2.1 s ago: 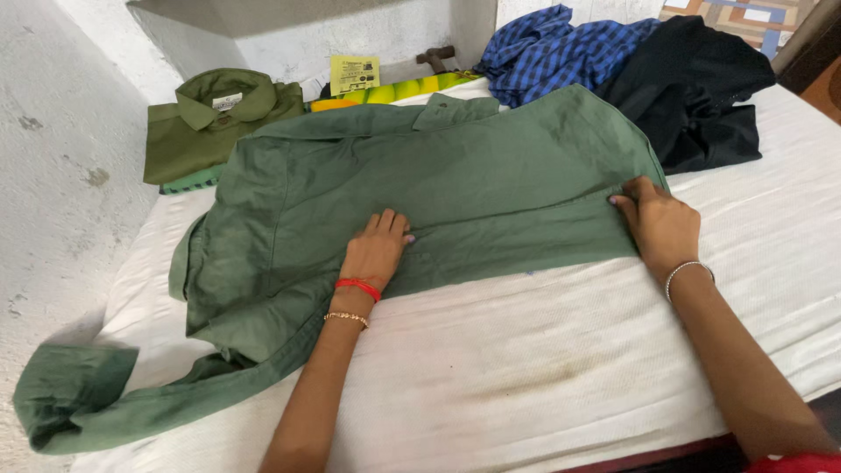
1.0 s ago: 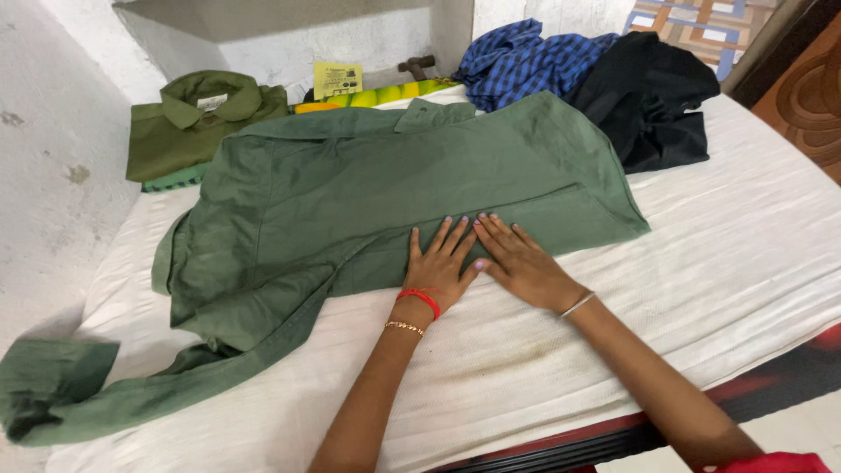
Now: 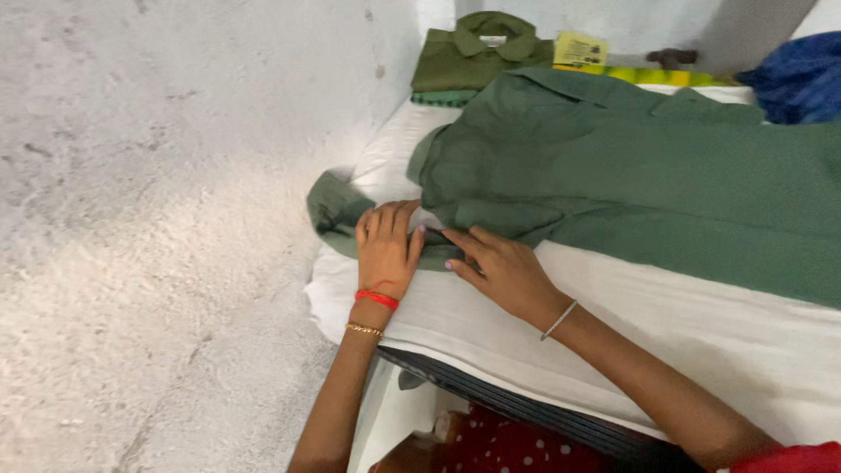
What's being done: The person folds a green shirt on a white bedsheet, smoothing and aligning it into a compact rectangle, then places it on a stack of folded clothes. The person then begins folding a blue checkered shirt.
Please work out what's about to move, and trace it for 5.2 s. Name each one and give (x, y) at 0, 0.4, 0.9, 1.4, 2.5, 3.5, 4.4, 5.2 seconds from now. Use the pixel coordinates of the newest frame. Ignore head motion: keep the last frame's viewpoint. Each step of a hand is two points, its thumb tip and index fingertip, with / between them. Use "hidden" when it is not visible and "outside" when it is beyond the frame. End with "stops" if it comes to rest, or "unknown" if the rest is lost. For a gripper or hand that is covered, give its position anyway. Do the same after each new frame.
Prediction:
green long-sleeved button-up shirt: (637, 184) (602, 184) (641, 194) (637, 175) (636, 191) (636, 169) (652, 182) (646, 190)
left hand: (420, 232)/(418, 205) (421, 210)/(418, 204) (473, 165)/(465, 171) (463, 163)/(450, 158) (477, 234)/(471, 201) (551, 208)/(548, 176) (541, 214)/(533, 188) (525, 230)/(515, 229)
right hand: (452, 269)/(451, 232) (404, 265)/(432, 185) (556, 66)/(549, 81) (507, 194)/(500, 184) (502, 236)/(507, 192) (553, 100)/(553, 84) (590, 186)/(590, 179) (826, 224)/outside

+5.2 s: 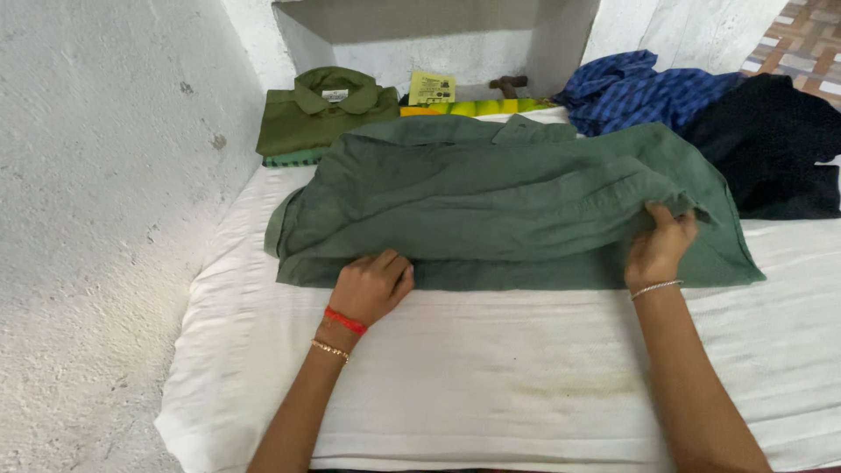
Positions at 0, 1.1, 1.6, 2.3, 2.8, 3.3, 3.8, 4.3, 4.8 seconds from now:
green long-sleeved button-up shirt: (506, 208) (513, 203) (513, 200) (505, 202) (514, 191) (505, 185) (512, 203) (500, 212) (507, 220)
left hand: (408, 271)/(399, 272) (391, 222)/(372, 218) (383, 220)/(372, 218) (443, 249)/(428, 212) (428, 243)/(415, 212) (532, 245)/(532, 212) (500, 194)/(493, 169) (454, 150)/(462, 132) (453, 176)/(466, 169)
right hand: (647, 208)/(666, 194) (438, 192)/(445, 192) (433, 183)/(444, 185) (422, 200)/(423, 194) (484, 235)/(494, 200) (591, 232)/(603, 195) (588, 186)/(596, 158) (623, 137)/(608, 124) (691, 183)/(682, 166)

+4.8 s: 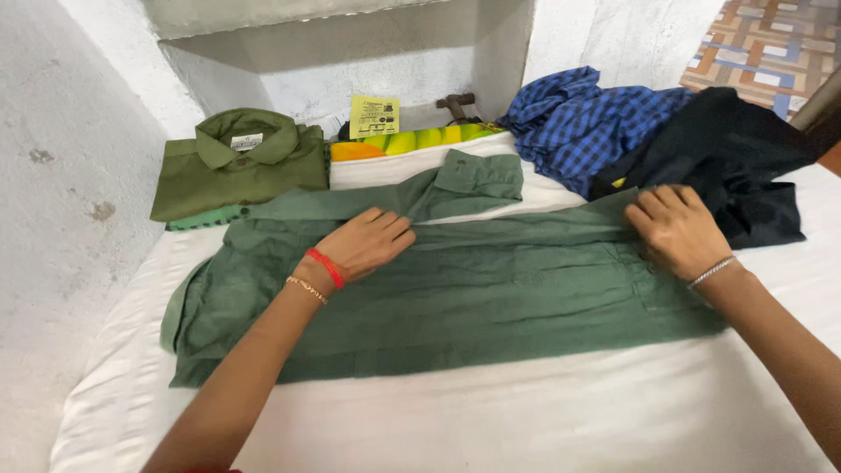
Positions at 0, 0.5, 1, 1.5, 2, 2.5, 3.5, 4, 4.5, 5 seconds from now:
green long-sleeved button-up shirt: (453, 289) (455, 294) (423, 301) (420, 302) (424, 304) (437, 303) (429, 305) (447, 298) (435, 298) (446, 300)
left hand: (386, 244)/(400, 235) (465, 266)/(461, 251) (498, 266)/(497, 242) (510, 277)/(501, 242) (623, 268)/(618, 222) (652, 216)/(646, 205) (658, 283)/(669, 252) (489, 227)/(492, 218) (446, 218)/(442, 218) (467, 227)/(468, 220)
right hand: (648, 232)/(636, 214) (663, 219)/(661, 217) (635, 215)/(664, 218) (675, 232)/(687, 243) (648, 211)/(647, 217) (691, 175)/(638, 196) (644, 188)/(661, 194) (580, 219)/(579, 212) (596, 194)/(614, 193) (588, 193)/(606, 185)

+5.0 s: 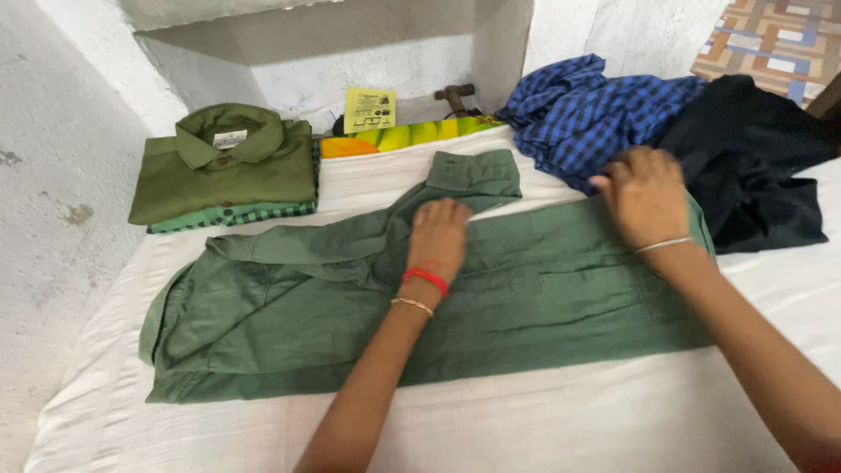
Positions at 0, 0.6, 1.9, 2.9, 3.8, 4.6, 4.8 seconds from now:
green long-sleeved button-up shirt: (440, 300) (432, 298) (426, 312) (441, 298) (443, 299) (449, 296) (443, 303)
left hand: (462, 223)/(464, 215) (516, 265)/(507, 229) (249, 268)/(281, 264) (245, 249)/(217, 246) (201, 234)/(212, 241) (204, 224)/(196, 224) (188, 255)/(194, 243)
right hand: (590, 188)/(609, 180) (609, 223)/(636, 182) (288, 313)/(287, 309) (319, 270)/(330, 233) (317, 277)/(335, 234) (325, 276)/(337, 234) (327, 263)/(327, 231)

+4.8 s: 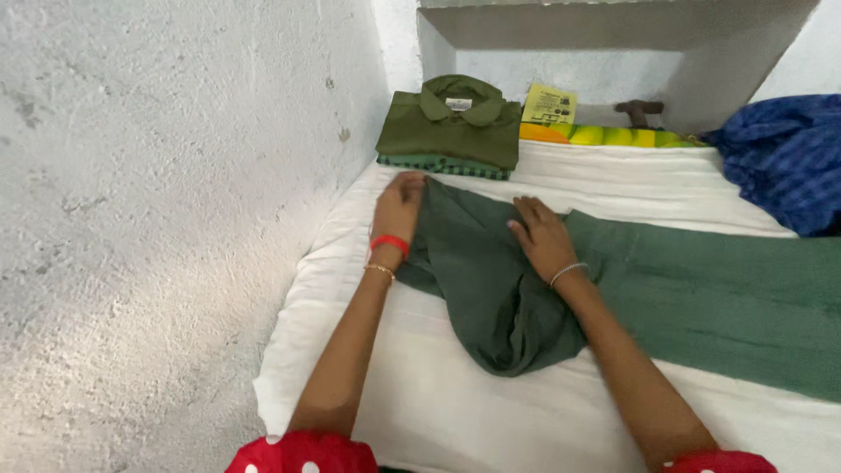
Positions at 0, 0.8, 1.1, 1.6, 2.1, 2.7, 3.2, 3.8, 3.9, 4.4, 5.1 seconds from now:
green long-sleeved button-up shirt: (611, 289) (641, 304) (626, 291) (646, 300) (657, 299) (619, 277) (618, 285) (623, 289) (619, 284) (648, 290) (633, 288)
left hand: (415, 187)/(418, 179) (522, 264)/(519, 266) (535, 271)/(528, 274) (509, 267)/(506, 243) (504, 265)/(508, 246) (521, 220)/(518, 215) (667, 307)/(662, 269) (663, 300)/(657, 272) (657, 295)/(648, 271) (505, 262)/(534, 247) (472, 252)/(481, 251)
right hand: (511, 225)/(517, 199) (634, 237)/(648, 237) (607, 256)/(631, 228) (801, 273)/(810, 244) outside outside outside outside outside (598, 315)/(590, 295) (561, 312)/(551, 305)

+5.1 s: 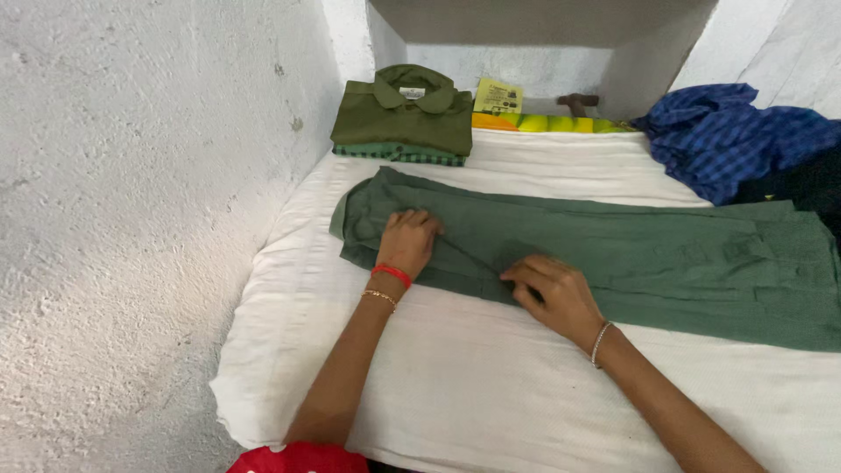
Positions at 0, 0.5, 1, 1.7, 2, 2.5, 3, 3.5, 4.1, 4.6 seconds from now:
green long-sleeved button-up shirt: (578, 256) (571, 259) (531, 254) (636, 248) (677, 247) (678, 260) (658, 243) (646, 265) (660, 264) (651, 262)
left hand: (431, 233)/(439, 232) (450, 215)/(441, 195) (355, 231)/(320, 207) (646, 164)/(622, 130) (740, 211)/(757, 185) (578, 216)/(559, 228) (566, 197)/(553, 197) (590, 236)/(567, 210) (594, 234)/(570, 211) (592, 237)/(575, 211)
right hand: (516, 282)/(507, 277) (463, 241)/(468, 213) (412, 215)/(419, 192) (589, 171)/(572, 156) (752, 196)/(731, 179) (773, 240)/(751, 228) (748, 236)/(726, 224) (733, 238)/(714, 225) outside (662, 246)/(685, 218)

